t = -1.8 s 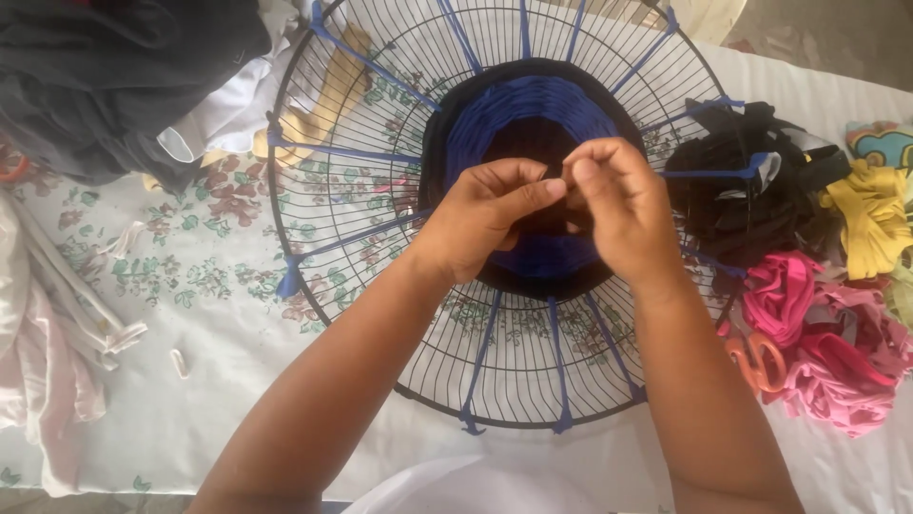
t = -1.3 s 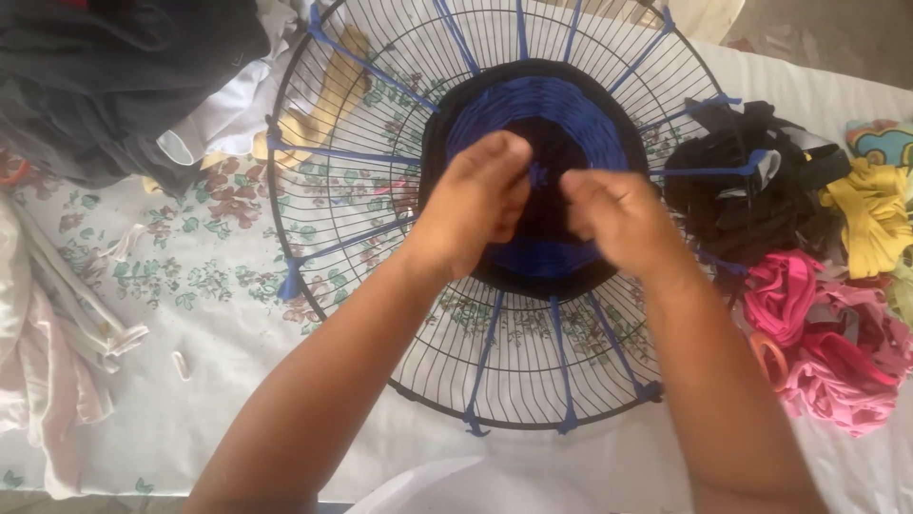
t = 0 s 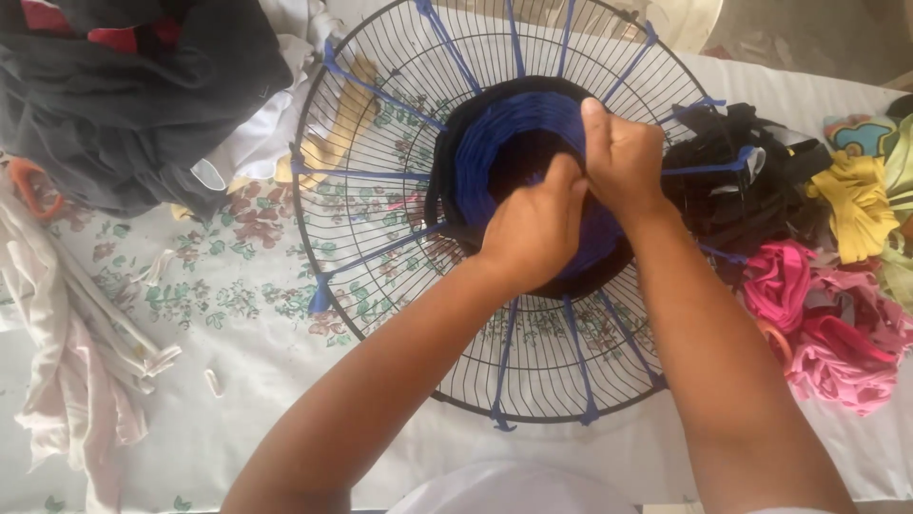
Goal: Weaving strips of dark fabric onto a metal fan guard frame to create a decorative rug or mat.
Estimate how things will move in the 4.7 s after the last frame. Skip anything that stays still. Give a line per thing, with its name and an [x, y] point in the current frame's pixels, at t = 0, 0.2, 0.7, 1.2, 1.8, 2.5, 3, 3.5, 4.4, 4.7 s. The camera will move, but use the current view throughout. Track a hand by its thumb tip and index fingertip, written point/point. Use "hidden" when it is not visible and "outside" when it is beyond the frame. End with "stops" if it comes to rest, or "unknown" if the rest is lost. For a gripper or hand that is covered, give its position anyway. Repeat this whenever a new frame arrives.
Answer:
black fabric strip: [583, 178] [602, 199] [550, 228] [590, 183] [564, 213] [581, 160] [586, 160] [572, 141] [578, 141] [575, 212]
left hand: [579, 183]/[570, 180] [593, 249]/[581, 238] [566, 95]/[558, 93] [583, 191]/[570, 188] [580, 83]/[559, 101] [543, 165]/[531, 161] [581, 149]/[574, 148] [549, 129]/[538, 126] [566, 109]/[550, 107] [576, 99]/[564, 102]
right hand: [590, 104]/[595, 152] [642, 98]/[641, 138] [531, 131]/[543, 132] [605, 98]/[606, 134] [572, 79]/[569, 124] [647, 79]/[646, 120] [597, 72]/[596, 125] [612, 71]/[614, 114] [618, 72]/[619, 122] [567, 87]/[573, 139]

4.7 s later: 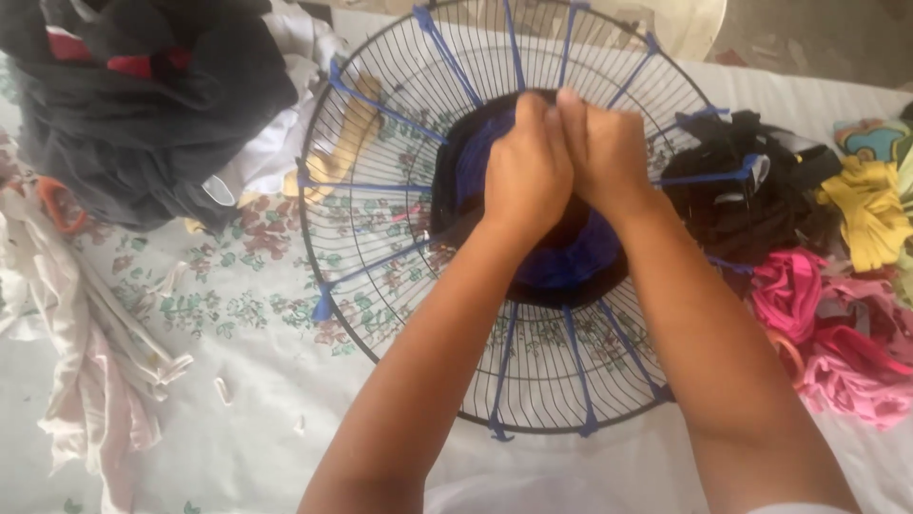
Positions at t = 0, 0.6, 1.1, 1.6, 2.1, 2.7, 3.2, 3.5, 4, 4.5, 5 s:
black fabric strip: [568, 223] [585, 150] [472, 226] [581, 162] [468, 229] [465, 218] [526, 169] [530, 159] [558, 167] [563, 174] [549, 169]
left hand: [565, 115]/[553, 117] [557, 144]/[544, 133] [567, 143]/[557, 143] [554, 182]/[541, 175] [564, 169]/[552, 168] [546, 165]/[544, 167] [503, 127]/[512, 143] [498, 141]/[505, 158] [542, 164]/[528, 163] [529, 150]/[538, 154] [510, 152]/[524, 158]
right hand: [556, 103]/[565, 152] [621, 79]/[625, 126] [563, 90]/[567, 144] [625, 76]/[608, 121] [571, 100]/[544, 93] [580, 129]/[569, 133] [554, 194]/[534, 176] [577, 161]/[570, 152] [581, 166]/[576, 150] [589, 150]/[581, 140] [574, 174]/[556, 145]

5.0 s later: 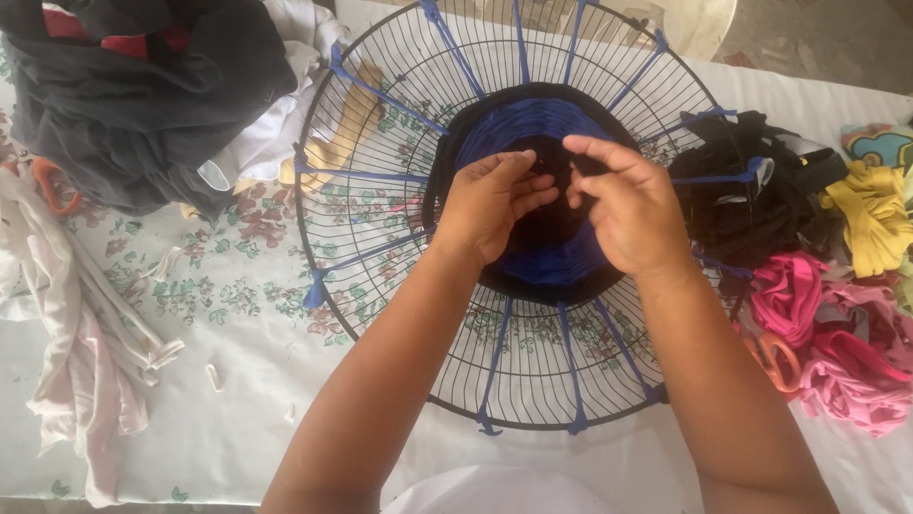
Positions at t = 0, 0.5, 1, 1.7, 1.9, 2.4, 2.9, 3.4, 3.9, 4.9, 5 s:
black fabric strip: [562, 171] [552, 180] [553, 181] [565, 181] [568, 178] [571, 163] [588, 174] [572, 181] [582, 191] stops
left hand: [524, 152]/[537, 159] [536, 162]/[544, 165] [542, 172]/[545, 167] [553, 173]/[562, 173] [556, 175]/[563, 171] [549, 122]/[551, 124] [477, 71]/[483, 72] [551, 181]/[554, 158] [567, 179]/[565, 180] [568, 164]/[581, 139] [561, 161]/[557, 157]
right hand: [587, 177]/[571, 147] [557, 180]/[555, 172] [560, 186]/[562, 182] [573, 181]/[571, 170] [575, 182]/[575, 171] [589, 168]/[592, 162] [602, 156]/[607, 143] [591, 179]/[584, 168] stops

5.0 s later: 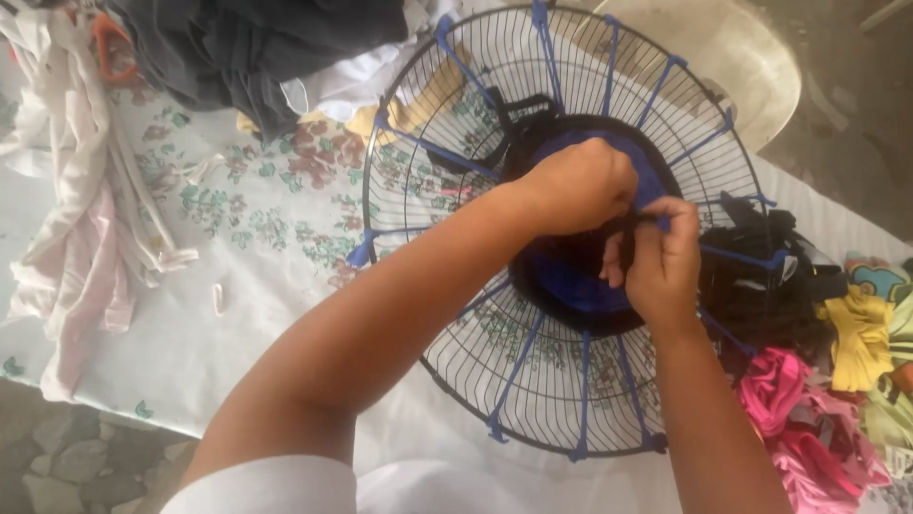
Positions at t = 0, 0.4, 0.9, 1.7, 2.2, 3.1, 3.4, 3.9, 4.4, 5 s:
black fabric strip: [629, 223] [621, 230] [613, 198] [593, 224] [583, 208] [584, 198] [586, 194] [584, 205] [591, 201] [582, 178]
left hand: [618, 194]/[612, 189] [599, 197]/[632, 176] [602, 140]/[599, 138] [596, 207]/[586, 204] [563, 185]/[562, 195] [578, 162]/[579, 177] [580, 164]/[583, 174] [577, 198]/[579, 186] [578, 192]/[578, 178] [607, 149]/[604, 142]
right hand: [644, 223]/[646, 210] [637, 230]/[637, 217] [623, 239]/[620, 225] [614, 224]/[600, 226] [604, 223]/[591, 227] [644, 196]/[604, 194] [602, 210]/[585, 191] [599, 210]/[595, 205] [608, 209]/[608, 208] [610, 206]/[599, 197]

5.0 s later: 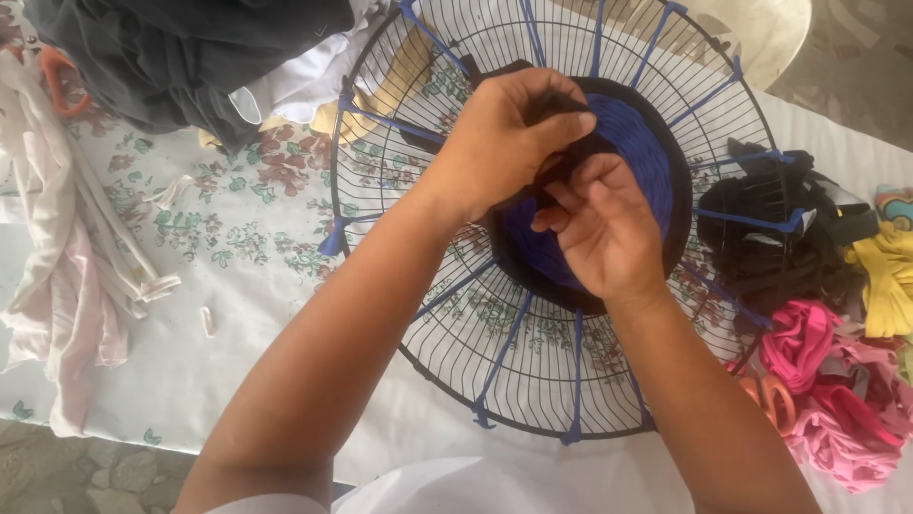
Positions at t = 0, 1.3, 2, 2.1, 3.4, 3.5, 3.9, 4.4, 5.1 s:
black fabric strip: [565, 154] [648, 144] [657, 183] [636, 182] [565, 270] [577, 275] [569, 271] [591, 207] [569, 207]
left hand: [588, 120]/[585, 112] [682, 166]/[676, 169] [662, 207]/[681, 197] [644, 206]/[662, 196] [476, 192]/[467, 186] [478, 201]/[468, 194] [489, 220]/[490, 201] [500, 262]/[530, 242] [507, 269]/[523, 272]
right hand: [599, 181]/[586, 172] [498, 120]/[501, 109] [565, 218]/[565, 175] [568, 221]/[567, 191] [561, 275]/[563, 260] [572, 284]/[565, 259] [583, 279]/[561, 263] [610, 208]/[608, 179] [571, 214]/[580, 168]

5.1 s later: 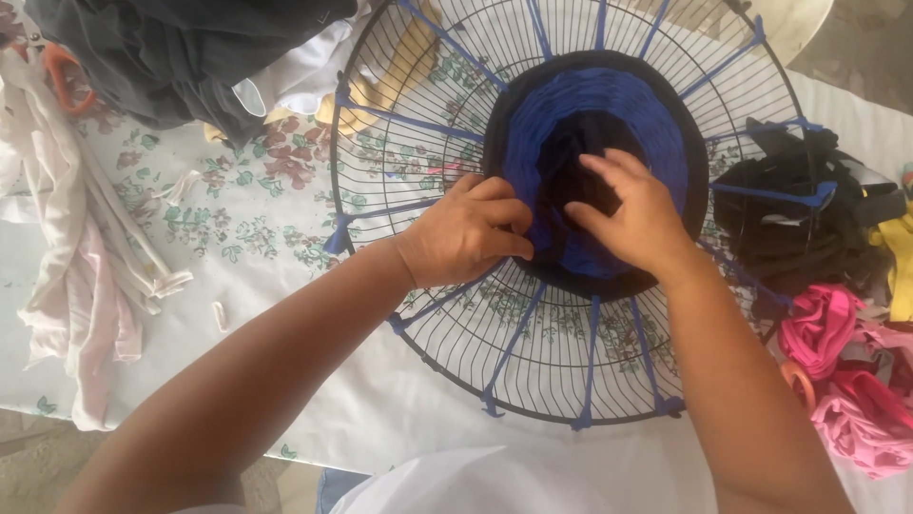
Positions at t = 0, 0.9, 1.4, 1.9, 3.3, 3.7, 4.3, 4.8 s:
black fabric strip: [573, 193] [506, 266] [512, 285] [554, 315] [614, 245] [603, 250] [581, 253] [733, 149]
left hand: [508, 258]/[525, 261] [486, 244]/[496, 245] [485, 243]/[498, 246] [489, 244]/[506, 250] [500, 264]/[501, 261] [489, 259]/[488, 260] [545, 272]/[564, 245] [564, 290]/[576, 285]
right hand: [575, 200]/[584, 151] [506, 305]/[504, 308] [572, 287]/[571, 276] [559, 293]/[559, 245] [636, 260]/[634, 261] [607, 245]/[618, 236] [579, 255]/[581, 178] [755, 158]/[774, 150]

